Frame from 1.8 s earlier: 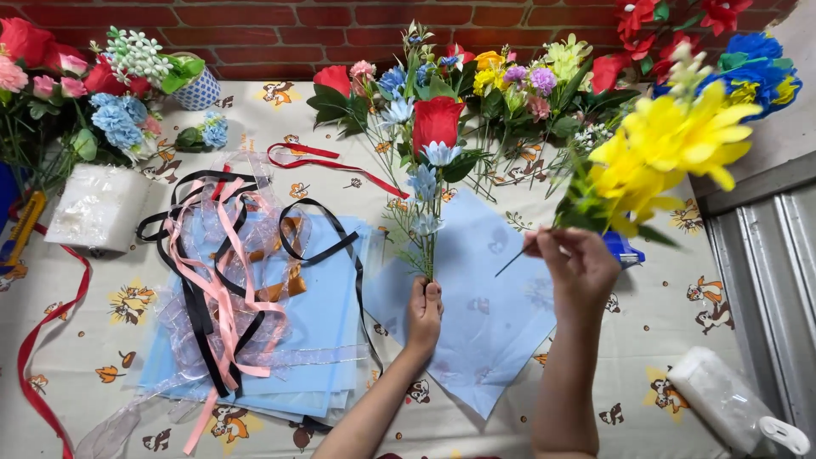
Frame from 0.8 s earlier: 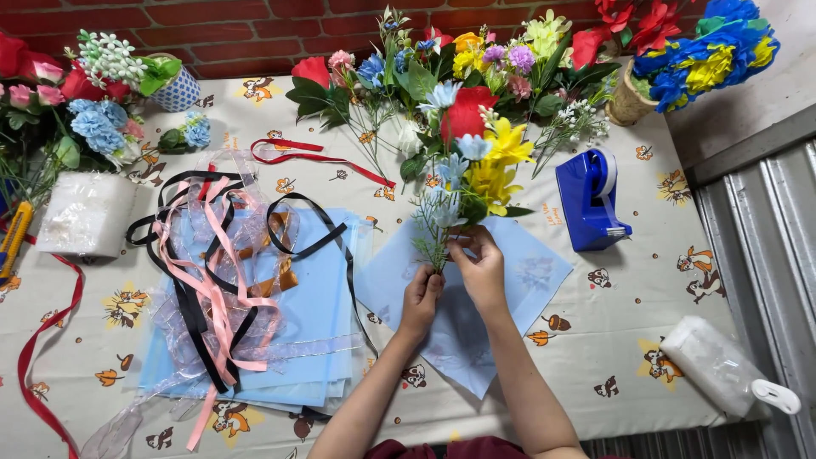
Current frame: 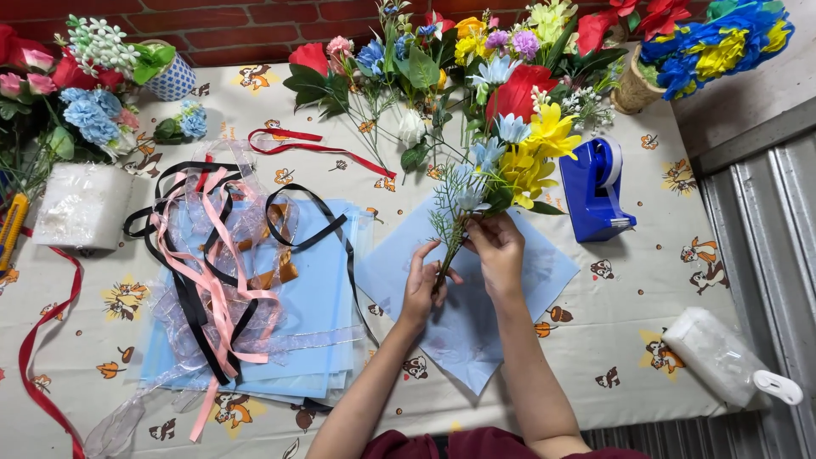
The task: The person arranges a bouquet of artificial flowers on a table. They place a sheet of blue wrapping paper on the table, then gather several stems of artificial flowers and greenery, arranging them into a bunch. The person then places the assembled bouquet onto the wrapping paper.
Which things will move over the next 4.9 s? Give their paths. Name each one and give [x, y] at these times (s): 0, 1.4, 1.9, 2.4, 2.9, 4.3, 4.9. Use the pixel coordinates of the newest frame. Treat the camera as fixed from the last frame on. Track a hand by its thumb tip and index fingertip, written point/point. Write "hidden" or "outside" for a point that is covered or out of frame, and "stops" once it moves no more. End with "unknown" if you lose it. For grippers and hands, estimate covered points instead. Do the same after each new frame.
artificial bouquet with red rose and pale blue flowers: [491, 166] [468, 167] [464, 166] [476, 165] [494, 167] stops
yellow artificial flower stem: [532, 159] [507, 167] [502, 166] [512, 170] [540, 170] [532, 165] [525, 159]
left hand: [430, 263]/[438, 244] [442, 262]/[451, 271] [438, 259]/[446, 271] [438, 261]/[449, 271] [439, 263]/[440, 259] [447, 265]/[457, 263] [447, 270]/[458, 276]
right hand: [470, 222]/[476, 218] [454, 231]/[462, 226] [446, 238]/[460, 227] [446, 239]/[441, 240] [451, 237]/[450, 247] [474, 239]/[470, 224] [455, 241]/[458, 223]

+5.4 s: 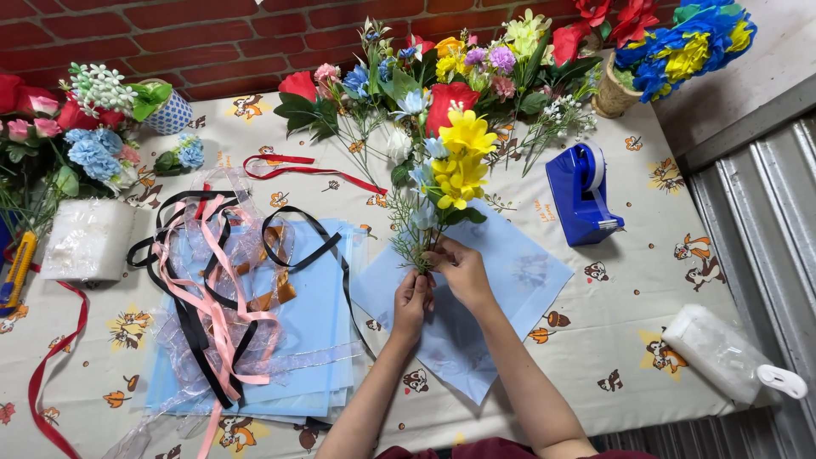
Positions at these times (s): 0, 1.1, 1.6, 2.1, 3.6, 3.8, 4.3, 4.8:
artificial bouquet with red rose and pale blue flowers: [440, 172] [412, 172] [421, 170] [431, 177] [463, 177] [447, 179] [457, 176] [448, 176]
yellow artificial flower stem: [460, 161] [434, 152] [445, 150] [458, 144] [492, 143] [477, 147] [490, 150] [477, 146]
purple artificial carnation stem: [491, 61] [491, 61] [605, 48] [422, 179] [480, 192] [476, 199] [473, 184] [497, 183]
left hand: [422, 273]/[434, 284] [410, 273]/[423, 287] [416, 272]/[428, 285] [416, 275]/[428, 288] [437, 278]/[446, 275] [440, 281]/[438, 262] [426, 275]/[438, 293] [424, 269]/[439, 284]
right hand: [424, 251]/[427, 234] [463, 170]/[465, 164] [495, 177]/[499, 177] [421, 283]/[423, 285] [430, 263]/[428, 264] [436, 267]/[430, 267] [431, 263]/[426, 265] [421, 267]/[420, 260]

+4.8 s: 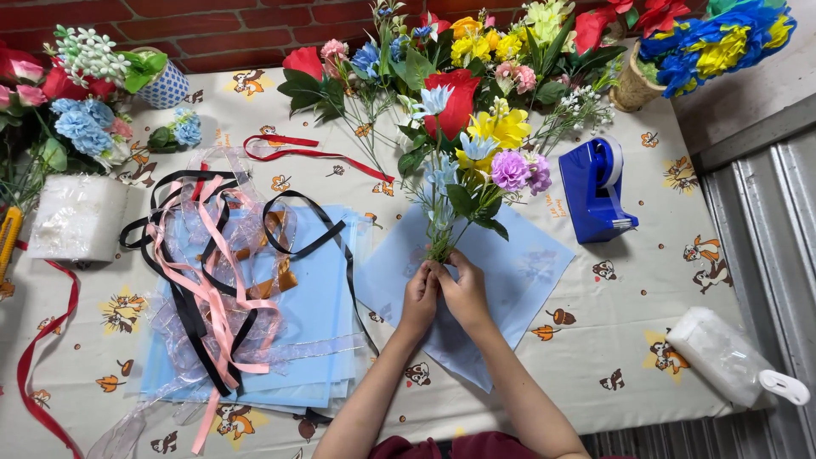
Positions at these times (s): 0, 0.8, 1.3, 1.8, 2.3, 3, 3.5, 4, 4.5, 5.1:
artificial bouquet with red rose and pale blue flowers: [463, 166] [482, 160] [487, 151] [488, 160] [471, 164] [460, 171] [477, 176] stops
yellow artificial flower stem: [495, 135] [507, 129] [504, 114] [513, 117] [496, 120] [483, 132] [503, 139] [499, 137] [497, 136] [500, 145]
purple artificial carnation stem: [515, 176] [529, 167] [531, 137] [538, 147] [514, 149] [492, 155] [517, 168] [511, 164] [510, 164] [516, 169]
left hand: [432, 261]/[447, 277] [453, 273]/[464, 256] [463, 274]/[473, 283] [458, 277]/[469, 294] [448, 275]/[456, 291] [444, 276]/[450, 291] [449, 281]/[454, 296] [449, 279]/[454, 295] [447, 281]/[452, 297] [447, 286]/[450, 301]
right hand: [431, 260]/[429, 253] [452, 261]/[442, 274] [466, 253]/[457, 256] [459, 262]/[456, 275] [459, 275]/[460, 259] [616, 199]/[613, 208] [622, 199]/[618, 203] [629, 220]/[624, 227] [618, 231]/[608, 236] [625, 232]/[620, 239]

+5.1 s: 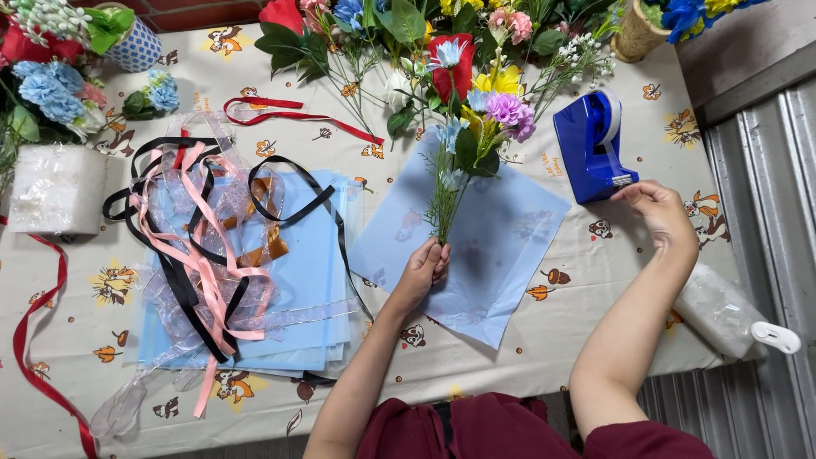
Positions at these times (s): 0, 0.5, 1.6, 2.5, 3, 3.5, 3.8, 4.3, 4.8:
artificial bouquet with red rose and pale blue flowers: [467, 134] [467, 135] [461, 135] [482, 135] [503, 128] [477, 119] [488, 124] [473, 116] [470, 117]
yellow artificial flower stem: [493, 94] [493, 95] [487, 92] [514, 93] [539, 73] [509, 59] [532, 65] [503, 59] [496, 62]
purple artificial carnation stem: [510, 119] [510, 119] [505, 115] [528, 126] [563, 113] [534, 96] [554, 109] [525, 95] [519, 94]
left hand: [440, 245]/[444, 260] [439, 246]/[443, 261] [438, 242]/[444, 260] [441, 244]/[448, 258] [445, 253]/[465, 255] [449, 250]/[460, 250] [447, 246]/[460, 257] [445, 239]/[456, 250] [443, 241]/[455, 252]
right hand: [623, 186]/[618, 194] [632, 195]/[622, 207] [444, 257]/[447, 225] [445, 244]/[451, 249] [454, 239]/[460, 243] [453, 235]/[458, 246] [460, 237]/[453, 215] [467, 250]/[469, 216] [471, 257]/[478, 209]

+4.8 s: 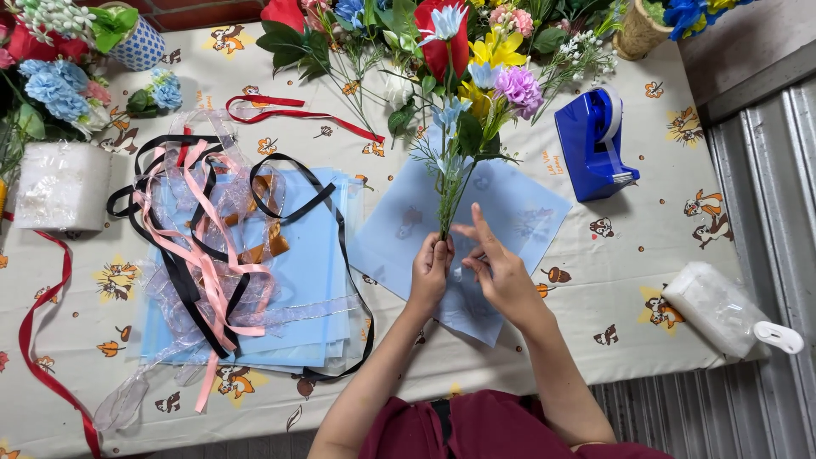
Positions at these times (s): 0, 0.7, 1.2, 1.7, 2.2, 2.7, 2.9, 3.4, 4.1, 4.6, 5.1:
artificial bouquet with red rose and pale blue flowers: [468, 115] [482, 119] [490, 122] [486, 120] [493, 127] [505, 127] [506, 123] [510, 121] [530, 130] [534, 129] [504, 122]
yellow artificial flower stem: [493, 60] [511, 66] [518, 67] [520, 54] [537, 54] [555, 59] [555, 53] [565, 61] [600, 60] [609, 51] [559, 38]
purple artificial carnation stem: [516, 92] [535, 98] [547, 100] [543, 96] [558, 104] [564, 109] [566, 101] [555, 87] [571, 97] [583, 97] [545, 79]
left hand: [440, 239]/[453, 250] [450, 244]/[460, 252] [451, 246]/[467, 253] [451, 247]/[462, 263] [456, 254]/[470, 268] [460, 255]/[473, 271] [460, 252]/[473, 269] [472, 261]/[479, 281] [483, 281]/[486, 304] [483, 283]/[489, 305] [472, 275]/[481, 296]
right hand: [469, 255]/[474, 207] [457, 252]/[488, 206] [463, 241]/[487, 209] [458, 243]/[484, 207] [473, 241]/[470, 241] [473, 237]/[463, 227] [476, 240]/[473, 239] [481, 224]/[459, 221] [476, 262]/[474, 261] [471, 267]/[476, 263] [484, 265]/[494, 241]

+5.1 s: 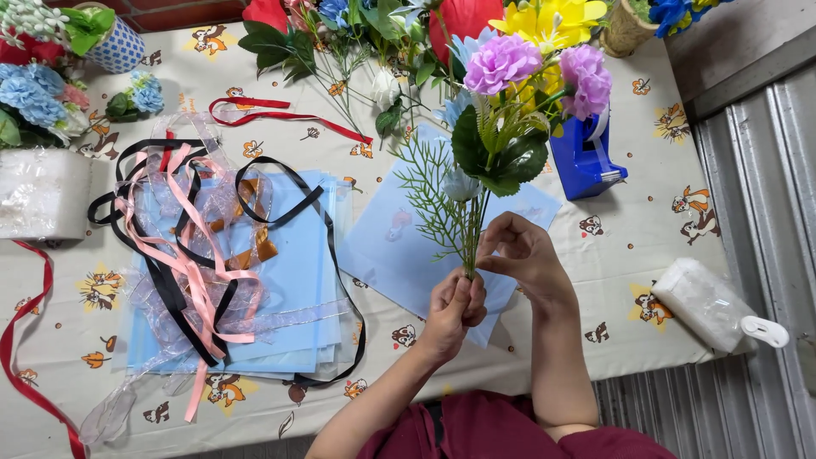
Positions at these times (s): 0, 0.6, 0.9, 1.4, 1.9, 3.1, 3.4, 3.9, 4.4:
artificial bouquet with red rose and pale blue flowers: [495, 121] [469, 119] [464, 119] [456, 106] [464, 113] [434, 183] [441, 193] [439, 180] [439, 190]
yellow artificial flower stem: [548, 36] [513, 35] [498, 32] [482, 33] [483, 51] [446, 136] [456, 147] [463, 136] [466, 150]
purple artificial carnation stem: [535, 77] [508, 74] [516, 76] [507, 64] [515, 85] [457, 153] [463, 166] [458, 150] [463, 162]
left hand: [465, 275]/[475, 297] [448, 259]/[460, 276] [448, 257]/[465, 267] [445, 247]/[455, 257] [440, 251]/[454, 261] [435, 255]/[431, 237] [433, 255]/[427, 239] [433, 257]/[426, 241] [431, 260]/[421, 236]
right hand: [477, 266]/[487, 241] [463, 257]/[474, 250] [461, 254]/[469, 250] [452, 279]/[446, 272] [451, 254]/[458, 237] [467, 277]/[473, 277] [475, 289]/[480, 289] [460, 272]/[468, 275] [459, 279]/[469, 282]

